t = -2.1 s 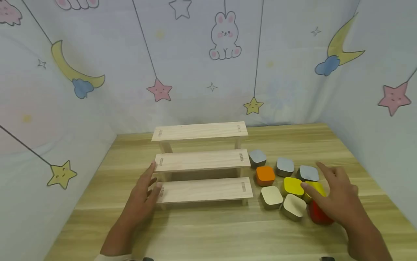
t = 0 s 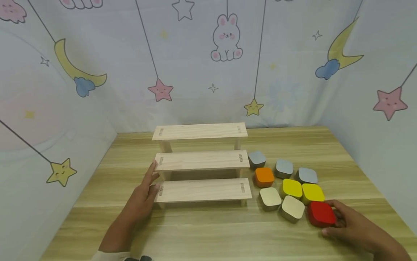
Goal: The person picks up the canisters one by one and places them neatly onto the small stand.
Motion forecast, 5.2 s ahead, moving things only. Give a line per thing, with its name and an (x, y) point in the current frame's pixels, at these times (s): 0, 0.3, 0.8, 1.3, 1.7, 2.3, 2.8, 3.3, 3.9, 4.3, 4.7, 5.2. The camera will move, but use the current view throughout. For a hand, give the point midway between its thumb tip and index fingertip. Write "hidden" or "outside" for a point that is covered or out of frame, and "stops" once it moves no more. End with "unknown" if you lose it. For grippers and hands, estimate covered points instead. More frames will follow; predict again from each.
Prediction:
red square canister: (322, 214) (322, 215) (325, 216) (328, 211) (318, 202) (285, 167) (266, 146) (237, 126) (194, 122) (185, 123) (176, 124) (171, 125)
right hand: (314, 214) (314, 214) (317, 215) (321, 211) (313, 204) (281, 173) (260, 150) (233, 131) (192, 128) (183, 129) (175, 131) (171, 133)

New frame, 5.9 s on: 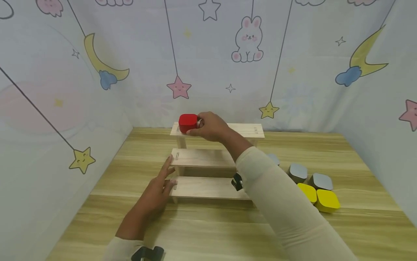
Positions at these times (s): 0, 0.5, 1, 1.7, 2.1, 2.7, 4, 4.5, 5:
right hand: (188, 128) (194, 125) (206, 120) (243, 136) (258, 158) (284, 179) (305, 212) (303, 213) (303, 217)

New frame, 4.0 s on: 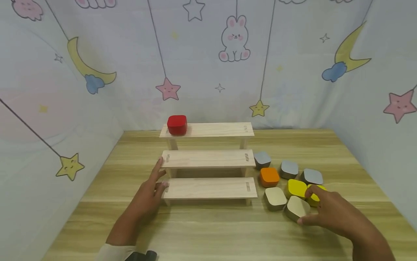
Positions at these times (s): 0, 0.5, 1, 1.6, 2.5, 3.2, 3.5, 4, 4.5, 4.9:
beige square canister: (298, 209) (298, 209) (298, 209) (297, 210) (297, 197) (284, 183) (272, 168) (245, 145) (227, 131) (218, 125)
right hand: (296, 208) (294, 209) (294, 213) (294, 211) (294, 196) (282, 181) (270, 165) (242, 144) (225, 131) (214, 124)

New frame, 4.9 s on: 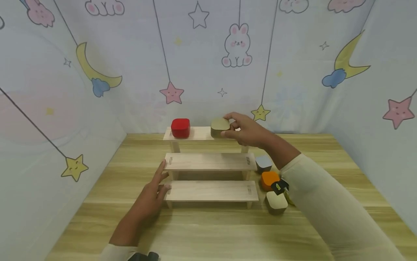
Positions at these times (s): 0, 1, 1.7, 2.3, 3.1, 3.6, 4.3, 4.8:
right hand: (217, 127) (213, 126) (212, 126) (218, 126) (241, 147) (255, 163) (271, 174) (276, 184)

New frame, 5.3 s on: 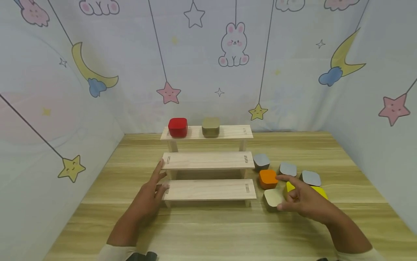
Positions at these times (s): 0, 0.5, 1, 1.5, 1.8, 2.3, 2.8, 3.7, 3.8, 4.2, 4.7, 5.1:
beige square canister: (274, 200) (274, 200) (274, 200) (274, 200) (274, 201) (274, 200) (276, 196) (274, 181) (273, 178) (267, 167) (262, 145) (252, 136)
right hand: (271, 189) (271, 194) (270, 196) (271, 196) (270, 196) (270, 196) (273, 193) (271, 177) (270, 175) (263, 165) (259, 142) (249, 134)

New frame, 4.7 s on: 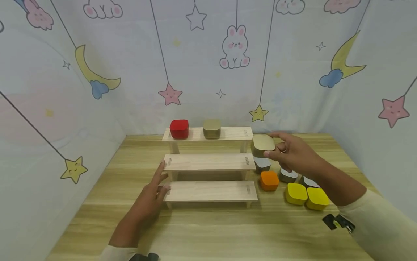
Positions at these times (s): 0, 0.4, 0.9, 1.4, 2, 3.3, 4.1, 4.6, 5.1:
beige square canister: (263, 146) (253, 137) (246, 128) stops
right hand: (260, 143) (250, 135) (243, 124) (241, 124) (240, 125) (249, 126) (263, 143) (272, 155) (284, 165)

